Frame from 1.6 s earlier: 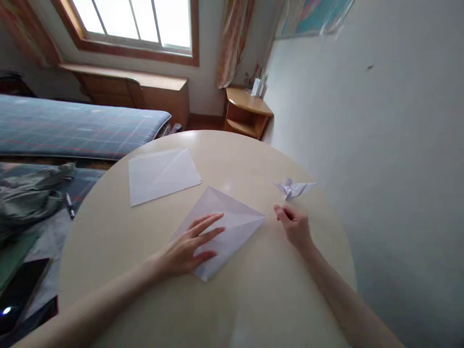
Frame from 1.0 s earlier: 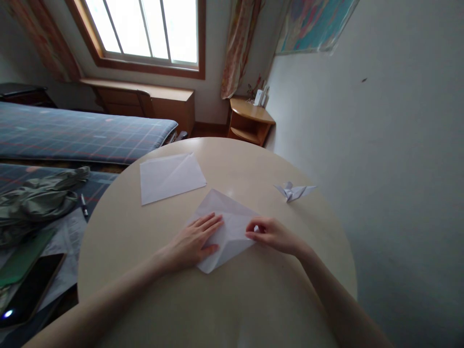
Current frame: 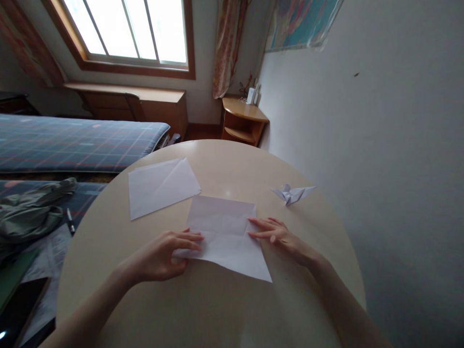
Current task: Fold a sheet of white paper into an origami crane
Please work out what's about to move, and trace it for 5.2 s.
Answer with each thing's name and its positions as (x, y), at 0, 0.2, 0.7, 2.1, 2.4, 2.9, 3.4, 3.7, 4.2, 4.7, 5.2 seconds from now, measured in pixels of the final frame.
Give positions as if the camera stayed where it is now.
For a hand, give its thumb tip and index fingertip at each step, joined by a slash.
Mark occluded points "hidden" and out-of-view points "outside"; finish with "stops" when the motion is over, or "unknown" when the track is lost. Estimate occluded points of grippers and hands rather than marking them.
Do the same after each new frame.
white origami paper sheet: (223, 234) (224, 234) (225, 229) (221, 218) (221, 219) (223, 221) (222, 222) (220, 221) (222, 224) (233, 231) (236, 243)
left hand: (182, 261)/(203, 251) (194, 244)/(197, 247) (199, 222)/(196, 222) (222, 232)/(218, 215) (221, 232)/(218, 214) (208, 236)/(208, 212) (196, 242)/(195, 206) (191, 244)/(193, 203) (194, 241)/(203, 203) (200, 227)/(210, 203) (197, 265)/(210, 240)
right hand: (267, 238)/(248, 235) (273, 261)/(246, 225) (254, 219)/(252, 223) (228, 233)/(223, 215) (228, 233)/(223, 215) (240, 230)/(232, 210) (250, 232)/(248, 203) (252, 234)/(249, 203) (244, 219)/(242, 201) (272, 209)/(247, 208) (246, 229)/(236, 223)

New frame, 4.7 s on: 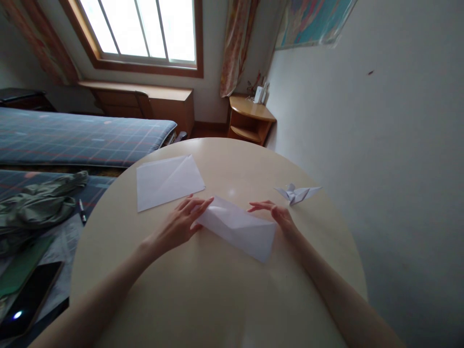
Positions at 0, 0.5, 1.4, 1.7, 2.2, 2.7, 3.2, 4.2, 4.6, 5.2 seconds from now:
white origami paper sheet: (236, 227) (238, 239) (235, 226) (234, 216) (231, 214) (233, 212) (232, 201) (226, 212) stops
left hand: (203, 222)/(213, 198) (199, 256)/(213, 234) (225, 265)/(231, 252) (217, 235)/(221, 236) (204, 214)/(204, 221) (204, 213)/(202, 222) (207, 214)/(201, 219) (210, 221)/(220, 213) (224, 225)/(222, 210) (205, 225)/(204, 207)
right hand: (274, 207)/(250, 205) (248, 226)/(239, 220) (254, 214)/(250, 207) (280, 207)/(254, 214) (260, 229)/(254, 221) (259, 218)/(257, 218) (259, 208)/(256, 207) (243, 218)/(237, 201) (234, 222)/(232, 205) (251, 219)/(247, 201)

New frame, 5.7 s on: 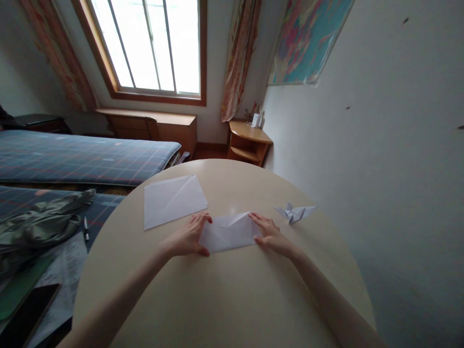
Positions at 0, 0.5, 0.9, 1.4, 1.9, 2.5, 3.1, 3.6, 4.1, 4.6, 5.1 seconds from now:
white origami paper sheet: (230, 232) (230, 233) (228, 231) (228, 235) (228, 238) (225, 245) (230, 224) (231, 229) (231, 231) (230, 223) (227, 221)
left hand: (206, 256)/(212, 225) (208, 256)/(218, 216) (209, 233)/(210, 215) (206, 225)/(205, 221) (209, 225)/(208, 230) (209, 230)/(209, 231) (209, 231)/(204, 211) (221, 246)/(208, 221) (223, 247)/(211, 222) (222, 236)/(223, 246) (228, 241)/(226, 255)
right hand: (256, 238)/(249, 215) (247, 226)/(252, 210) (254, 223)/(257, 208) (256, 223)/(259, 215) (255, 225)/(258, 217) (243, 256)/(248, 210) (248, 233)/(253, 229) (245, 234)/(248, 233) (243, 240)/(244, 249) (239, 236)/(238, 250) (238, 237)/(234, 252)

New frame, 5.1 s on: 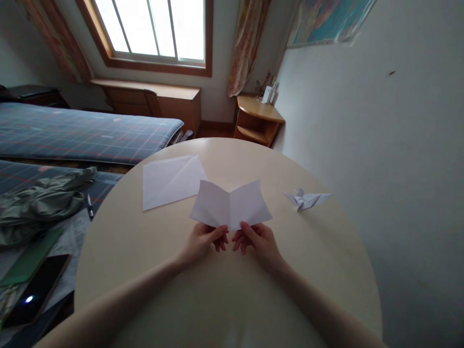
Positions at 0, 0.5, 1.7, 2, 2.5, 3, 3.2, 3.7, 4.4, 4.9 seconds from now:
white origami paper sheet: (230, 206) (230, 205) (234, 207) (233, 207) (234, 212) (242, 245) (241, 233) (236, 231) (229, 270) (230, 267)
left hand: (230, 227)/(227, 240) (229, 224)/(224, 240) (232, 229)/(226, 243) (234, 230)/(227, 241) (231, 236)/(228, 241) (232, 247)/(228, 264) (231, 244)/(231, 239) (227, 238)/(221, 214) (217, 241)/(218, 250) (226, 238)/(225, 245)
right hand: (241, 223)/(236, 237) (237, 227)/(233, 240) (234, 230)/(233, 242) (233, 230)/(232, 240) (232, 235)/(233, 242) (236, 263)/(247, 273) (236, 259)/(243, 268) (242, 232)/(243, 228) (236, 241)/(233, 251) (236, 238)/(233, 244)

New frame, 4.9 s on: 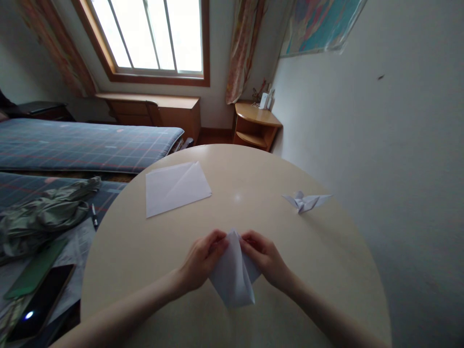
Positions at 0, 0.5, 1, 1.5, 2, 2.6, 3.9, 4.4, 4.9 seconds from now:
white origami paper sheet: (233, 271) (235, 273) (240, 256) (239, 245) (240, 239) (241, 253) (240, 262) (239, 259) (238, 244)
left hand: (228, 242)/(228, 249) (231, 246)/(229, 242) (248, 311)/(241, 235) (228, 268)/(248, 247) (233, 264)/(247, 250) (226, 260)/(236, 251) (230, 248)/(231, 249) (236, 295)/(239, 241) (224, 250)/(230, 227)
right hand: (238, 242)/(236, 248) (238, 243)/(241, 251) (248, 232)/(248, 239) (250, 235)/(248, 231) (248, 249)/(243, 233) (246, 244)/(240, 241) (248, 242)/(244, 244) (243, 243)/(244, 234) (256, 226)/(249, 224)

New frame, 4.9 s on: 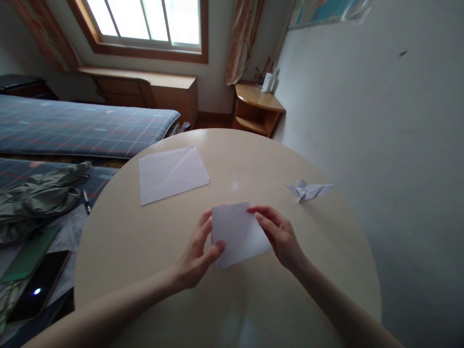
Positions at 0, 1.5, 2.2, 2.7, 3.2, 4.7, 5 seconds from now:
white origami paper sheet: (237, 233) (233, 236) (236, 243) (236, 242) (234, 234) (240, 236) (243, 248)
left hand: (223, 240)/(229, 216) (219, 221)/(223, 220) (222, 219)/(213, 202) (229, 233)/(231, 222) (221, 225)/(220, 222) (219, 218)/(231, 227) (227, 237)/(229, 222)
right hand: (256, 215)/(249, 213) (262, 239)/(257, 233) (252, 222)/(250, 207) (253, 215)/(255, 223) (255, 220)/(252, 212) (272, 221)/(268, 217) (257, 223)/(253, 226)

